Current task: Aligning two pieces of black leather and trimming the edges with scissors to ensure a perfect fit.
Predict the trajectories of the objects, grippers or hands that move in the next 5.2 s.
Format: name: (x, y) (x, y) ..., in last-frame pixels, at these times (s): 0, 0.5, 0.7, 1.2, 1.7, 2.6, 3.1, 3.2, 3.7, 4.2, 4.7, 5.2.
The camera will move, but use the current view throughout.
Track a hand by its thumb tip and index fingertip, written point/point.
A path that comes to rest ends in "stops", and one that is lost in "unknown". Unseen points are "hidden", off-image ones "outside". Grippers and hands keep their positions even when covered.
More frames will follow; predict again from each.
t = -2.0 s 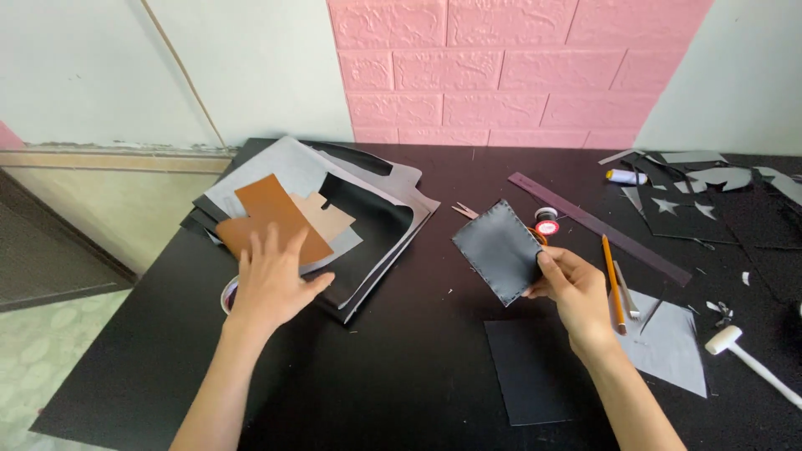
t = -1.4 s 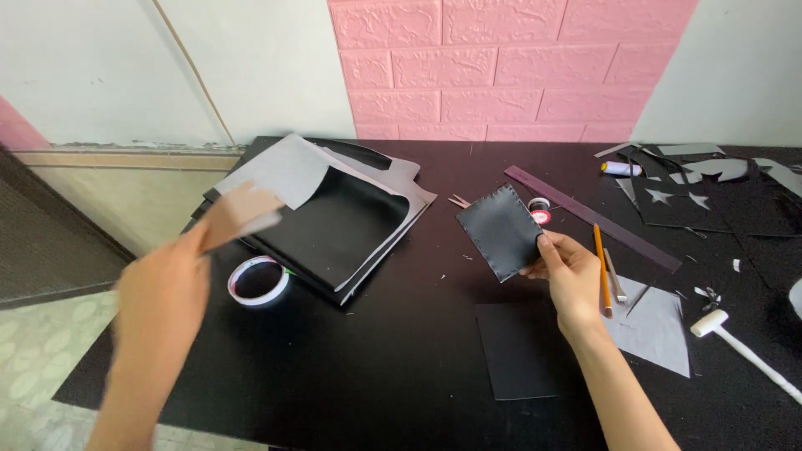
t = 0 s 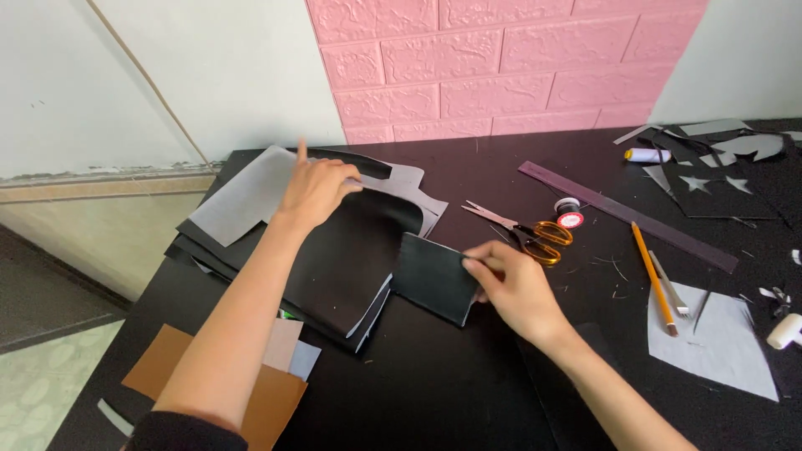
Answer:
stitched black leather pouch: (435, 278) (398, 233) (384, 214) (382, 199) (387, 197) (367, 240) (368, 259) (367, 258) (363, 263) (355, 260) (343, 238) (339, 238)
large black leather sheet with grey backing: (338, 244) (332, 241) (332, 238) (328, 236) (329, 236) (328, 224) (335, 226) (334, 224) (333, 224) (329, 221) stops
left hand: (356, 189)/(356, 183) (378, 183)/(376, 178) (362, 177)/(372, 176) (347, 142)/(368, 181) (366, 193)/(363, 183) (345, 232)/(351, 225) (339, 232)/(347, 236) (338, 230)/(343, 235) (336, 233)/(336, 240) (330, 235)/(331, 240) (338, 235)/(332, 227) (337, 234)/(335, 227)
right hand: (468, 266)/(465, 259) (431, 198)/(422, 196) (415, 198)/(414, 197) (407, 190)/(418, 192) (393, 221)/(413, 213) (404, 229)/(390, 231) (411, 235)/(390, 241) (410, 234)/(391, 239) (408, 240)/(384, 249) (375, 276)/(383, 250) (371, 250)/(385, 251) (356, 259)/(382, 253)

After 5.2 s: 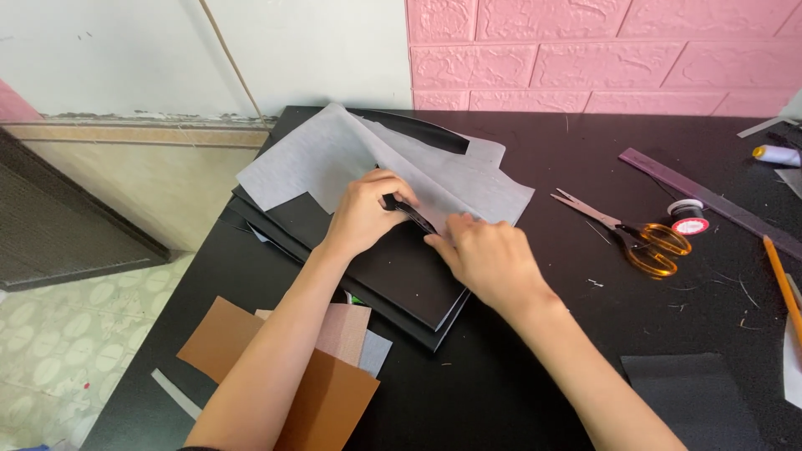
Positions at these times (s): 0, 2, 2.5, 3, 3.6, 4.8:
stitched black leather pouch: (416, 218) (424, 230) (424, 229) (427, 229) (429, 221) (437, 210)
large black leather sheet with grey backing: (409, 200) (399, 210) (404, 213) (401, 212) (398, 205) (393, 213)
left hand: (413, 213)/(415, 206) (419, 207)/(419, 196) (421, 208)/(422, 196) (420, 209)/(424, 194) (414, 203)/(421, 194) (413, 204)/(421, 166)

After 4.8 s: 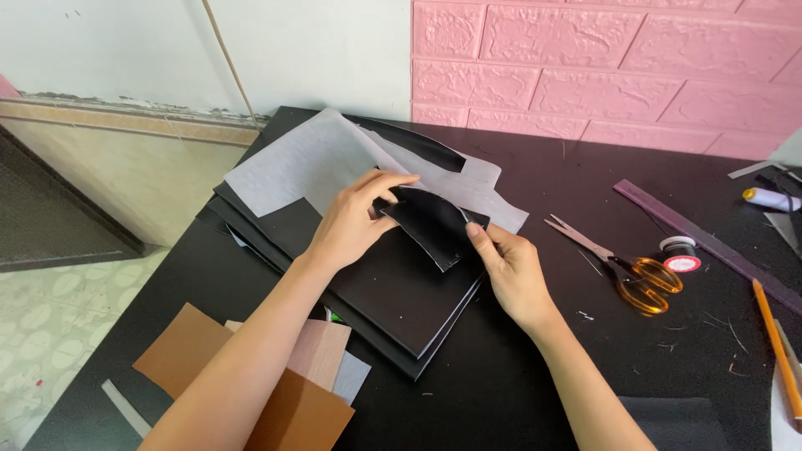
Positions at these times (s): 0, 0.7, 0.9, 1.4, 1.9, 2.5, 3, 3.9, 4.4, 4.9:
stitched black leather pouch: (429, 228) (434, 211) (437, 213) (441, 217) (442, 235) (469, 240) (475, 233) (480, 205) stops
large black leather sheet with grey backing: (382, 227) (385, 227) (385, 229) (388, 231) (388, 227) (395, 226) stops
left hand: (404, 220)/(416, 181) (403, 195)/(402, 192) (403, 197)/(401, 195) (409, 185)/(410, 188) (414, 197)/(417, 195) (441, 217)/(436, 176) (446, 225)/(442, 213) (443, 202)/(436, 193) (450, 198)/(444, 190) (449, 199)/(442, 188)
right hand: (477, 233)/(467, 250) (478, 230)/(465, 246) (462, 238)/(461, 229) (490, 216)/(476, 232) (485, 217)/(479, 230) (504, 213)/(496, 218) (509, 205)/(507, 201) (501, 215)/(501, 205) stops

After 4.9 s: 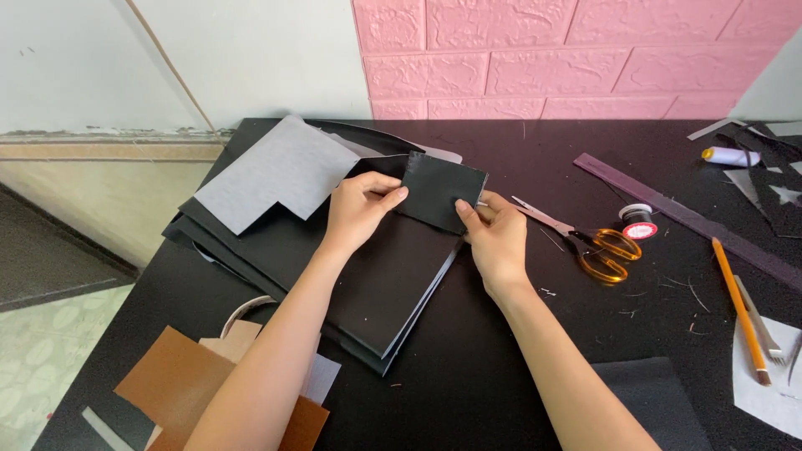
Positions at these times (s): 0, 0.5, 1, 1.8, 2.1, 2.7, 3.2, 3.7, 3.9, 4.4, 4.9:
stitched black leather pouch: (441, 193) (440, 192) (441, 193) (442, 196) (441, 197) (442, 198) (437, 198) (438, 198) (451, 167) (585, 286) (586, 310)
large black leather sheet with grey backing: (352, 222) (350, 220) (350, 220) (350, 221) (349, 221) (350, 220) (350, 220) (352, 223) (359, 236) stops
left hand: (406, 193)/(400, 183) (403, 189)/(398, 183) (402, 194)/(399, 184) (399, 200)/(403, 189) (398, 200)/(402, 191) (400, 199)/(402, 190) (405, 194)/(400, 188) (408, 176)/(401, 174) (416, 146)/(410, 145) (580, 284)/(570, 302) (554, 296)/(549, 288)
right hand: (455, 201)/(459, 192) (459, 203)/(462, 194) (456, 203)/(460, 192) (453, 205)/(460, 192) (451, 207)/(460, 192) (453, 210)/(463, 193) (457, 213)/(461, 196) (451, 209)/(454, 192) (480, 168)/(480, 166) (624, 270)/(633, 281) (632, 329)/(631, 327)

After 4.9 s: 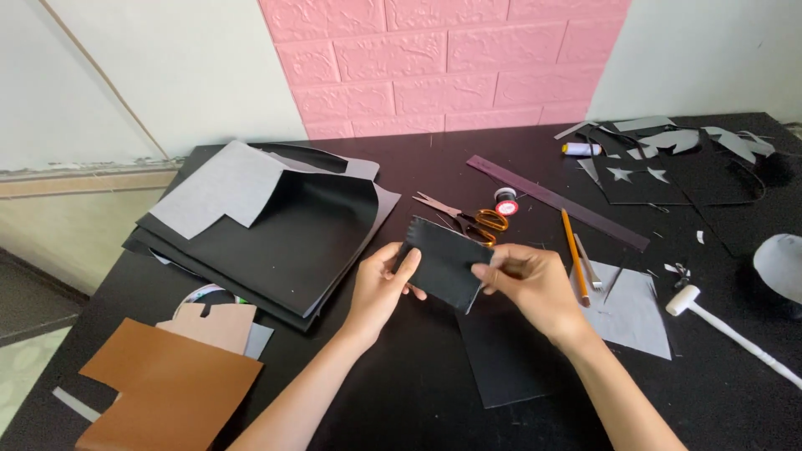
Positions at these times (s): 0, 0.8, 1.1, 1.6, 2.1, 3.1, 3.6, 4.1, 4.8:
stitched black leather pouch: (446, 263) (428, 265) (419, 264) (434, 247) (421, 245) (438, 271) (445, 276) (437, 271) (450, 298)
left hand: (419, 253)/(424, 252) (427, 277)/(402, 212) (421, 272)/(412, 219) (391, 251)/(409, 225) (370, 245)/(391, 237) (421, 256)/(414, 225) (414, 250)/(423, 259) (407, 243)/(415, 256) (454, 296)/(453, 287)
right hand: (476, 272)/(478, 272) (426, 310)/(426, 271) (430, 297)/(424, 271) (474, 266)/(460, 264) (468, 270)/(456, 270) (465, 275)/(461, 304) (472, 269)/(475, 290) (458, 280)/(459, 298) (462, 272)/(465, 275)

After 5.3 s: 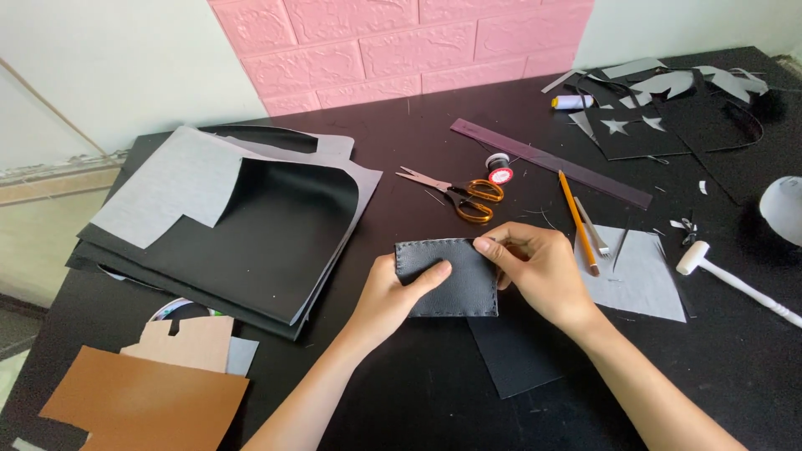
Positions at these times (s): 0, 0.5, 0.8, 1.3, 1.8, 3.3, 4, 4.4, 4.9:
stitched black leather pouch: (447, 278) (456, 270) (453, 267) (407, 266) (413, 262) (434, 294) stops
plain black leather rectangle: (518, 346) (518, 346) (518, 346) (518, 346) (472, 296) (419, 245) (389, 228) stops
orange pencil: (578, 222) (578, 222) (578, 222) (578, 222) (578, 222) (586, 206) (598, 203) stops
left hand: (452, 260)/(451, 268) (433, 240)/(431, 283) (424, 252)/(433, 266) (391, 245)/(388, 247) (466, 280)/(463, 275) (400, 248)/(396, 243) (377, 221)/(376, 216) stops
right hand: (481, 242)/(477, 249) (486, 234)/(485, 240) (495, 234)/(494, 232) (502, 318)/(501, 292) (484, 264)/(495, 257) (585, 216)/(603, 222) (616, 216)/(622, 219) (621, 207)/(625, 206) (589, 222)/(598, 218)

